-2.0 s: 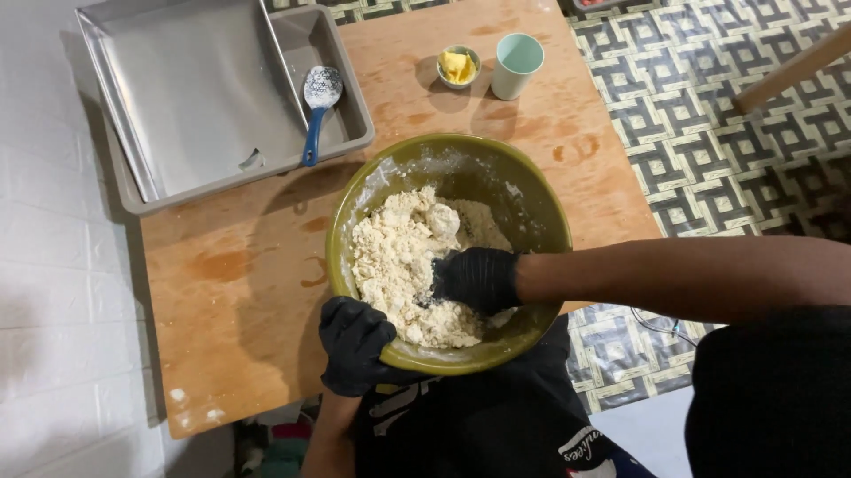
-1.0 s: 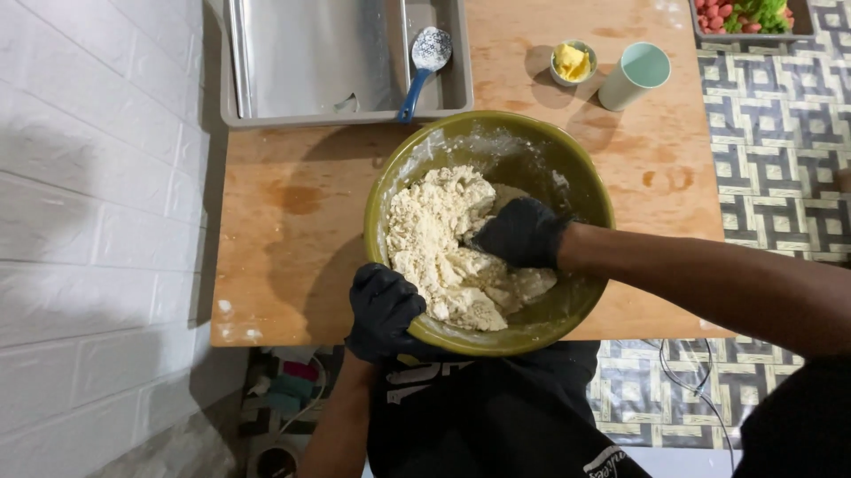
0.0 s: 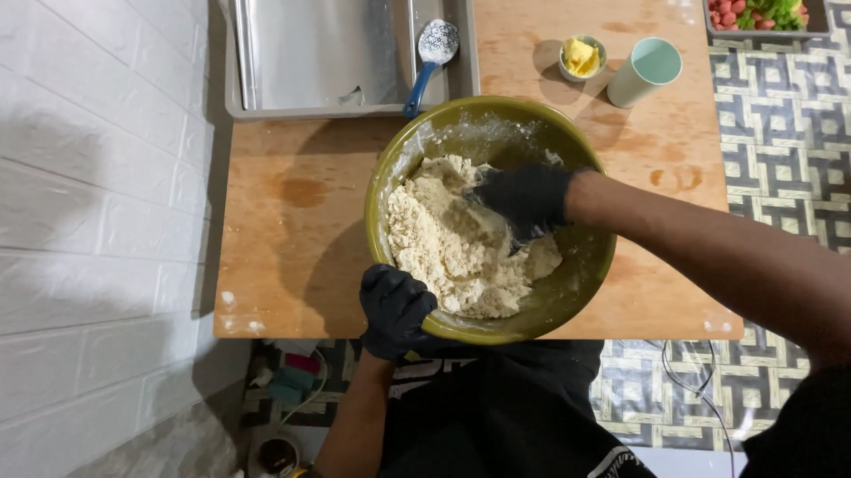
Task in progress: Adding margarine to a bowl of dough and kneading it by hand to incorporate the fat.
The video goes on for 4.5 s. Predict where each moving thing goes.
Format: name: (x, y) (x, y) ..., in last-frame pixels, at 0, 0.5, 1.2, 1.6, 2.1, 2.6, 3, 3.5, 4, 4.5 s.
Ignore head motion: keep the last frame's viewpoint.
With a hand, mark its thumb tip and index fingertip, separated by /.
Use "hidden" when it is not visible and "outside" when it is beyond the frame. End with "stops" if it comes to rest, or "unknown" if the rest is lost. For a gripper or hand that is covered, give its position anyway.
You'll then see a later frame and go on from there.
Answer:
crumbly pale dough: (463, 239) (463, 233) (461, 224) (473, 224) (468, 228) (465, 226) (472, 233) (474, 229) stops
left hand: (461, 336)/(437, 299) (470, 346)/(439, 310) (466, 321)/(431, 295) (459, 314)/(425, 296) (454, 327)/(422, 298) (452, 333)/(421, 300) (442, 314)/(412, 285) (446, 307)/(412, 280) (438, 317)/(409, 283) (444, 320)/(411, 282)
right hand: (502, 238)/(491, 213) (474, 251)/(454, 220) (460, 251)/(463, 239) (495, 197)/(492, 166) (543, 255)/(499, 214) (490, 240)/(477, 210) (479, 211)/(452, 198) (431, 273)/(408, 224) (443, 294)/(431, 252) (472, 258)/(445, 224)

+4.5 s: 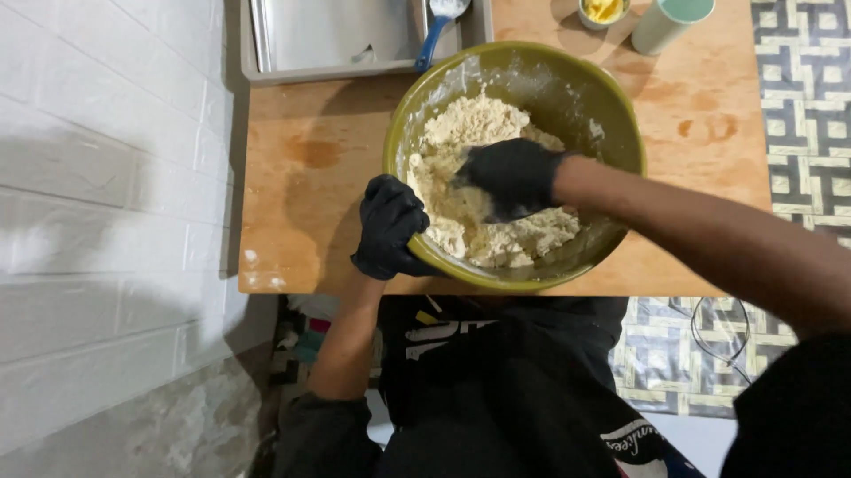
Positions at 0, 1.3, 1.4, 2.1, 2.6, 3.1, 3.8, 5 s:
large olive-green mixing bowl: (516, 166) (512, 165) (510, 172) (517, 165) (508, 207) (514, 206) (517, 212) (521, 199)
crumbly pale dough: (485, 183) (499, 199) (499, 202) (497, 193) (483, 220) (489, 221) (501, 241) (504, 218)
left hand: (455, 270)/(422, 235) (397, 190)/(395, 195) (398, 192)/(395, 200) (408, 152)/(402, 169) (479, 76)/(451, 96) (486, 76)/(466, 96) (494, 76)/(462, 94) (495, 74)/(462, 92)
right hand: (487, 217)/(459, 182) (413, 170)/(420, 159) (399, 192)/(406, 178) (477, 206)/(456, 185) (490, 182)/(481, 174) (475, 227)/(446, 214) (482, 183)/(443, 159) (466, 256)/(452, 253)

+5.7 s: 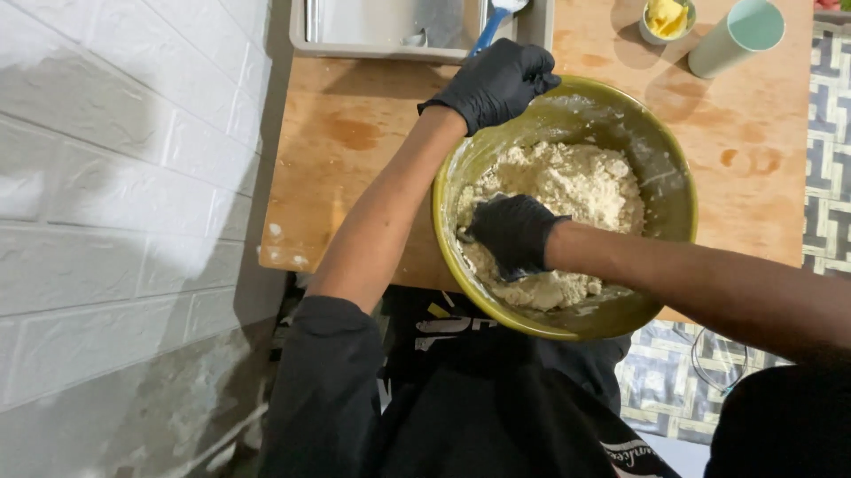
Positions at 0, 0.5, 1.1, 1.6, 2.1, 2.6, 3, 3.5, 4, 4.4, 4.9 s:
large olive-green mixing bowl: (564, 207) (561, 197) (562, 190) (631, 210) (646, 187) stops
crumbly pale dough: (551, 220) (543, 213) (539, 207) (594, 210) (591, 207) (592, 203) (593, 204) (656, 187) stops
small cup of margarine: (666, 20) (666, 20) (666, 20) (666, 20) (666, 20) (672, 12) outside (655, 66) (660, 130) (675, 143) (671, 147)
left hand: (561, 70)/(524, 83) (530, 69)/(521, 77) (504, 75)/(481, 97) (512, 119)/(514, 106) (618, 64)/outside (651, 53)/outside (670, 24)/outside (626, 129)/(662, 25) (635, 181)/(679, 93) (642, 200)/(689, 109) (640, 199)/(678, 121)
right hand: (506, 259)/(480, 235) (592, 202)/(580, 203) (549, 202)/(546, 192) (623, 240)/(612, 190) (636, 198)/(621, 179) (629, 197)/(610, 182) (636, 205)/(620, 166) (681, 203)/(672, 145) (640, 170)/(657, 122) (623, 189)/(632, 140) (632, 187)/(631, 151)

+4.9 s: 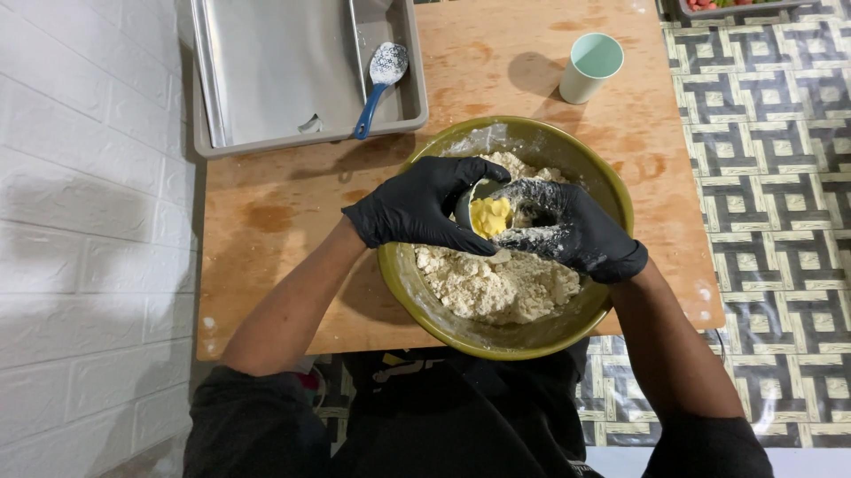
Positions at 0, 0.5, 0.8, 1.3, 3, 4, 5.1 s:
large olive-green mixing bowl: (505, 238) (505, 238) (505, 238) (505, 238) (479, 231) (285, 275) (277, 275)
crumbly pale dough: (496, 247) (496, 247) (496, 247) (496, 247) (440, 264) (336, 262) (295, 287)
small cup of margarine: (487, 212) (459, 197) (458, 201) (470, 222) (466, 103) (426, 130) (426, 130)
yellow lump of margarine: (496, 210) (527, 227) (537, 258) (118, 455) stops
left hand: (493, 254)/(509, 180) (474, 236)/(485, 159) (460, 236)/(478, 162) (475, 260)/(495, 180) (492, 80)/(452, 59) (166, 304)/(165, 302) (163, 305)/(168, 309)
right hand: (505, 236)/(499, 203) (524, 246)/(522, 222) (560, 273)/(526, 239) (501, 258)/(486, 202) (460, 328)/(398, 258) (389, 223)/(355, 209) (321, 301)/(271, 294)

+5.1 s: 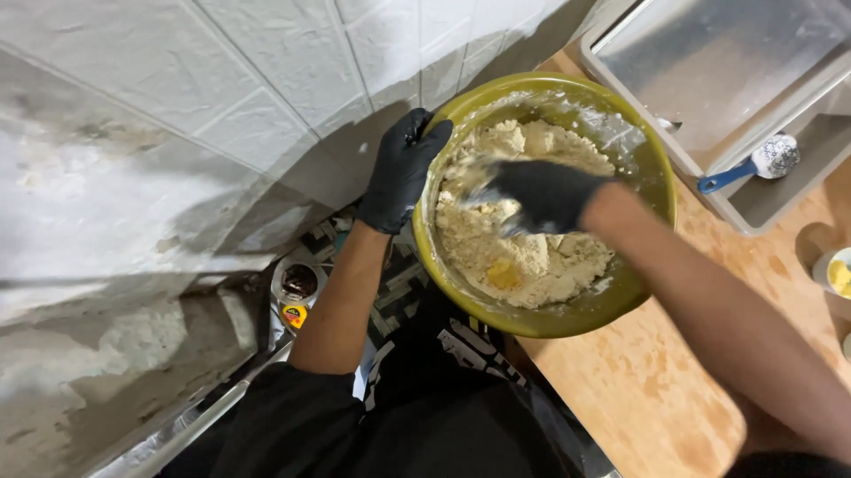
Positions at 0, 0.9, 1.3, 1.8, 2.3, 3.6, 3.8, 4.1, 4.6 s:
large olive-green mixing bowl: (544, 204) (548, 202) (543, 207) (545, 207) (544, 207) (541, 203) (541, 204) (547, 197) (563, 206)
left hand: (452, 123)/(447, 128) (453, 126)/(446, 130) (455, 125)/(449, 127) (459, 124)/(450, 129) (459, 125)/(451, 130) (454, 123)/(444, 129) (456, 121)/(447, 129) (458, 121)/(449, 128) (481, 136)/(473, 137)
right hand: (506, 238)/(482, 191) (533, 237)/(512, 201) (569, 261)/(549, 216) (525, 263)/(508, 202) (492, 251)/(469, 221) (562, 202)/(545, 176) (526, 207)/(509, 175) (561, 247)/(546, 219) (520, 264)/(503, 240)

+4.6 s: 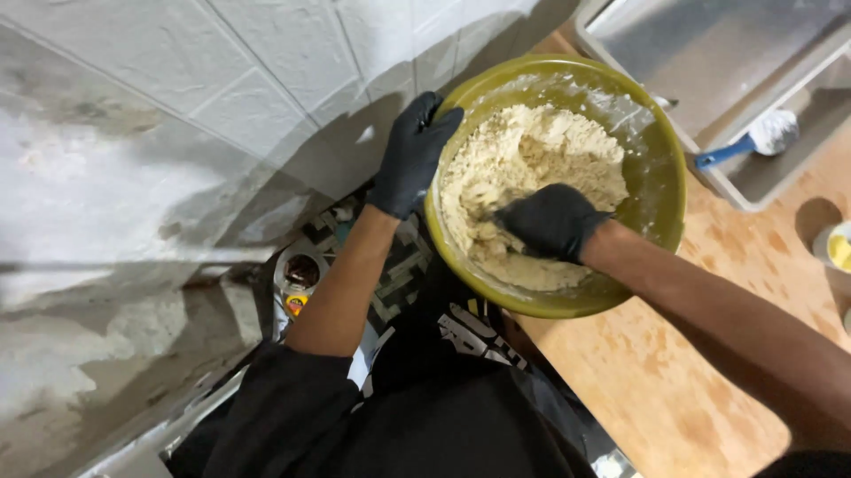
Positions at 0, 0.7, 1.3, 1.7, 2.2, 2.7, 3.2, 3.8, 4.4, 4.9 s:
large olive-green mixing bowl: (555, 186) (671, 307) (733, 335) (738, 341) (737, 336) (745, 338) (739, 334) (744, 335) (746, 341) (730, 340)
crumbly pale dough: (528, 194) (609, 290) (667, 310) (671, 317) (657, 312) (681, 317) (651, 308) (646, 306) (660, 309) (660, 314)
left hand: (472, 118)/(464, 120) (607, 208)/(594, 209) (632, 266)/(620, 262) (626, 320)/(605, 263) (621, 384)/(621, 344) (627, 382)/(628, 347) (627, 372)/(626, 346) (633, 376)/(628, 348) (626, 381)/(623, 348) (614, 375)/(607, 358)
right hand: (517, 249)/(499, 226) (594, 321)/(587, 288) (594, 309)/(601, 285) (677, 378)/(697, 330) (670, 335)/(676, 289) (663, 379)/(677, 322) (646, 309)/(655, 291) (645, 329)/(666, 292) (616, 326)/(621, 304) (626, 300)/(632, 280)

